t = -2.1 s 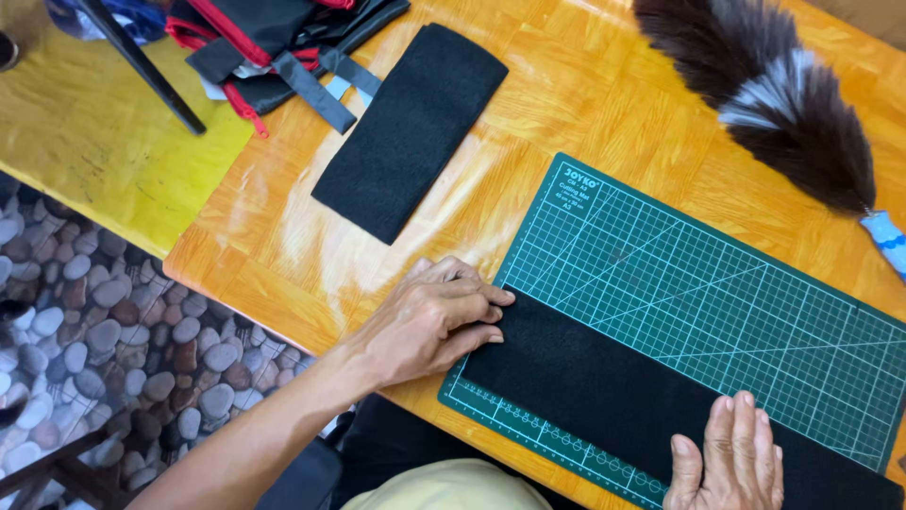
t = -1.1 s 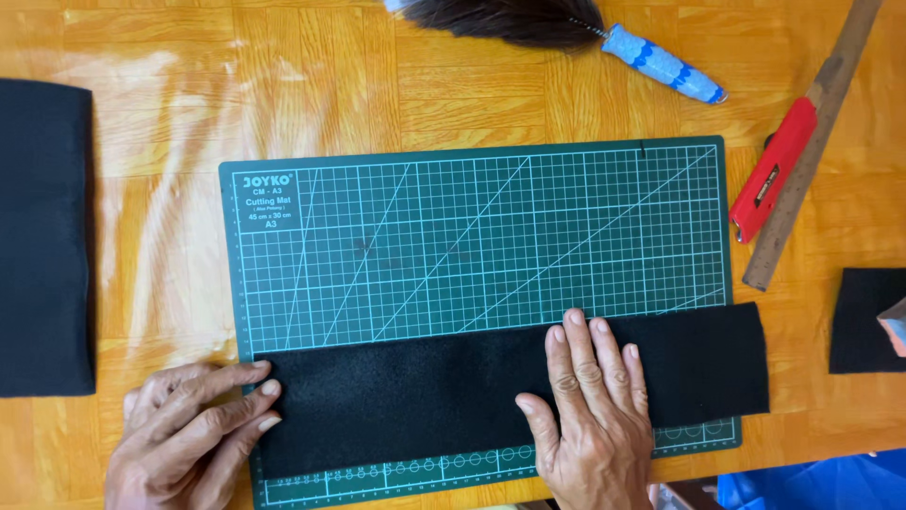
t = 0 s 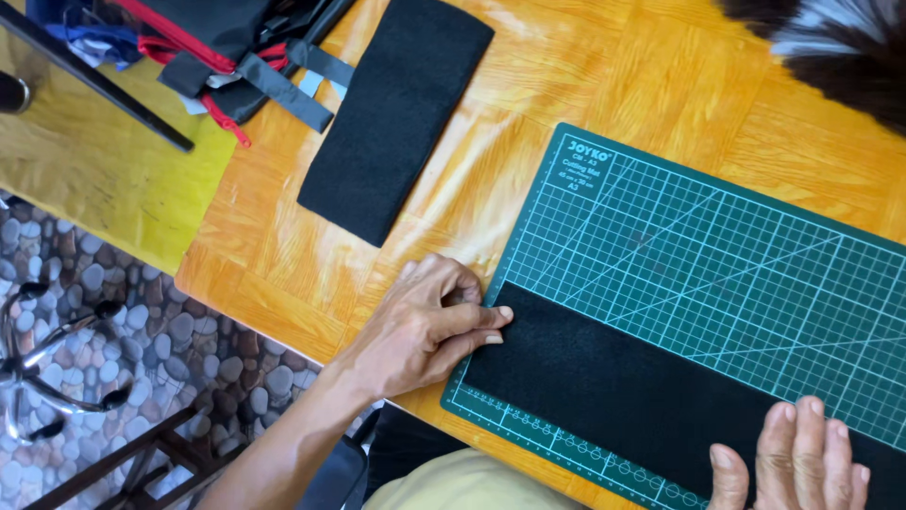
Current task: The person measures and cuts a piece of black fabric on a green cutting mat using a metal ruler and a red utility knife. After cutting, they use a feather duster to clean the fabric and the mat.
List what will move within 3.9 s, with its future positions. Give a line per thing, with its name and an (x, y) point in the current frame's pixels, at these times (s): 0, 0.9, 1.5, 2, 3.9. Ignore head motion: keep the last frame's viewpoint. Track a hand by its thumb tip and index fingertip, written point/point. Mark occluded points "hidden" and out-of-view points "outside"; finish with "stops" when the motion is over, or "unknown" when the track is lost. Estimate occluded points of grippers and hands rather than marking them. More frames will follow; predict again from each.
left hand: (501, 337)/(508, 315) (495, 339)/(513, 324) (501, 349)/(503, 333) (493, 344)/(487, 335) (508, 323)/(505, 301)
right hand: (724, 453)/(787, 404) (785, 503)/(763, 456) (779, 505)/(764, 461) (776, 484)/(770, 443) unknown

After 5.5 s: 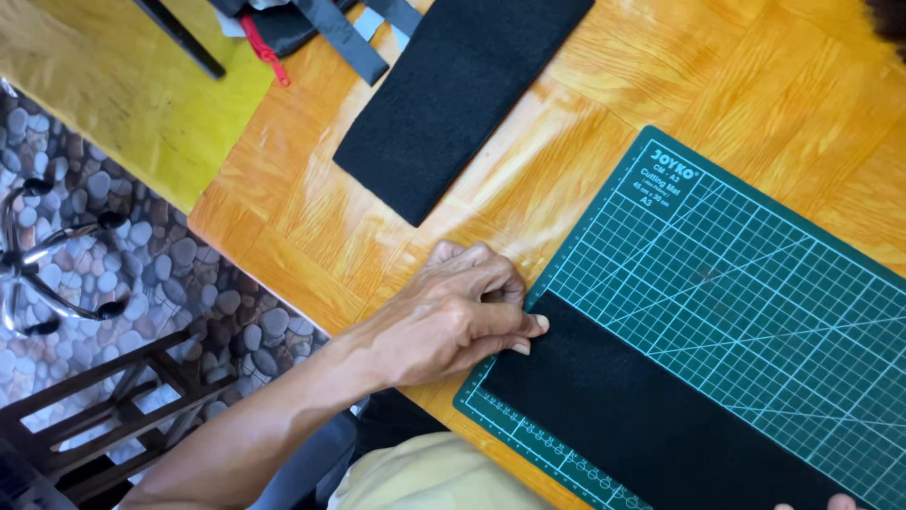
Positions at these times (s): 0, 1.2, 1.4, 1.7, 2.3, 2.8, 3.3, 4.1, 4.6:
left hand: (534, 342)/(533, 340) (544, 362)/(524, 339) (547, 353)/(530, 341) (618, 365)/(558, 359) (620, 369)/(568, 359) (626, 366)/(576, 354) (610, 356)/(566, 346) (611, 358)/(571, 341) (614, 361)/(576, 344)

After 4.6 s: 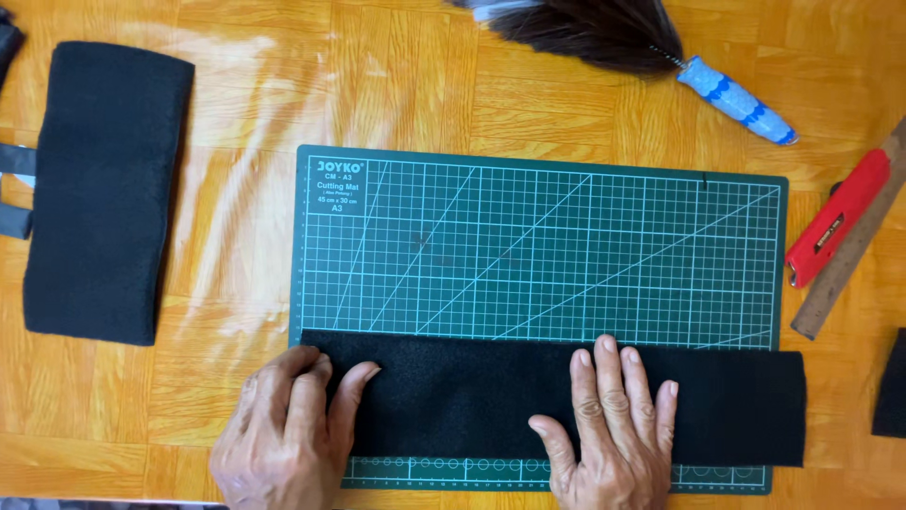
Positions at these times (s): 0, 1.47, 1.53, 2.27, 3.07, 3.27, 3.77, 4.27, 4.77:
left hand: (374, 358)/(329, 365) (296, 408)/(294, 376) (289, 413)/(297, 376) (271, 435)/(283, 400) (296, 410)/(310, 375) (322, 439)/(338, 406) (554, 434)/(589, 403) (534, 434)/(599, 392) (582, 458)/(600, 408)

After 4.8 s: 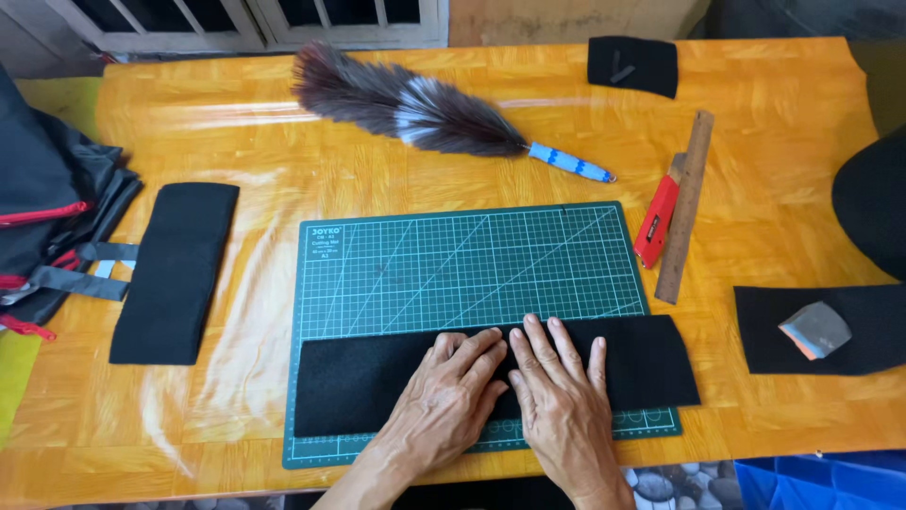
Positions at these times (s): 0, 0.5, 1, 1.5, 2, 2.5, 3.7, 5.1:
metal ruler: (684, 207) (684, 207) (698, 202) (721, 204) (522, 367) (504, 379) (514, 376) (515, 375)
right hand: (511, 380)/(511, 333) (553, 333)/(552, 313) (682, 271)/(702, 284) (714, 266)/(723, 256) (555, 471)/(548, 466) (516, 485)/(535, 462) (525, 378)/(530, 336) (563, 398)/(566, 365)

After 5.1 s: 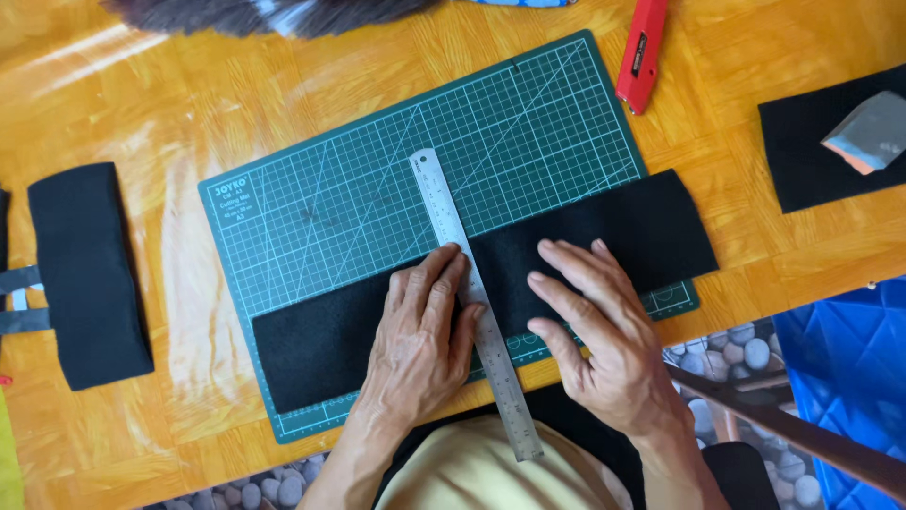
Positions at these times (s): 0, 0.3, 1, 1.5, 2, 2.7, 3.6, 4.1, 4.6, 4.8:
right hand: (532, 320)/(528, 278) (520, 408)/(533, 380) (491, 440)/(509, 389) (495, 432)/(508, 374) (495, 432)/(510, 372) (491, 434)/(509, 371) (492, 434)/(507, 373) (492, 433)/(509, 369) (493, 424)/(510, 367) (495, 423)/(510, 366)

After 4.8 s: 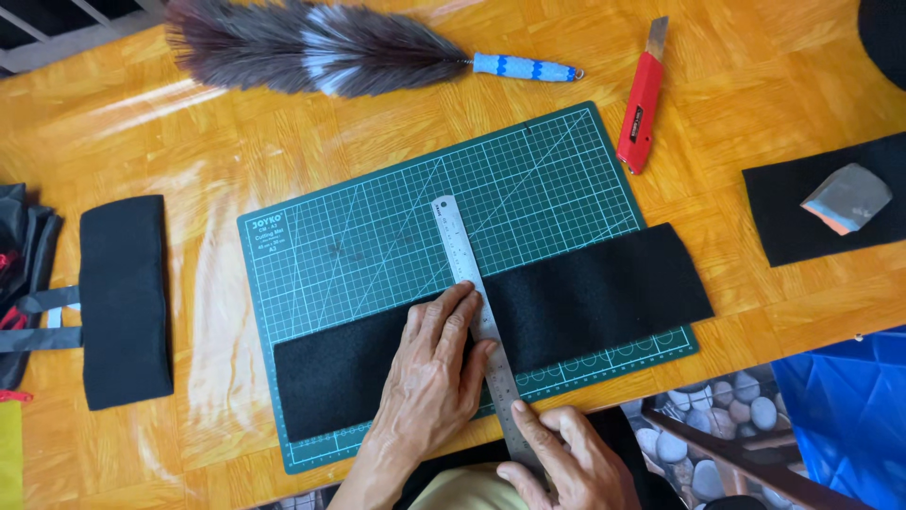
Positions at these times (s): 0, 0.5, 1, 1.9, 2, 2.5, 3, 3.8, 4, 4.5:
left hand: (489, 340)/(478, 296) (490, 341)/(479, 297) (488, 341)/(478, 296) (488, 341)/(477, 295) (489, 340)/(476, 296) (488, 341)/(477, 295) (487, 341)/(478, 297) (488, 368)/(483, 306) (479, 351)/(479, 307) (478, 351)/(476, 316)
right hand: (501, 464)/(519, 405) (503, 464)/(520, 405) (501, 464)/(519, 405) (501, 463)/(519, 404) (501, 463)/(519, 405) (502, 462)/(519, 405) (500, 464)/(518, 404) (504, 455)/(515, 405) (514, 437)/(513, 404) (504, 421)/(493, 379)

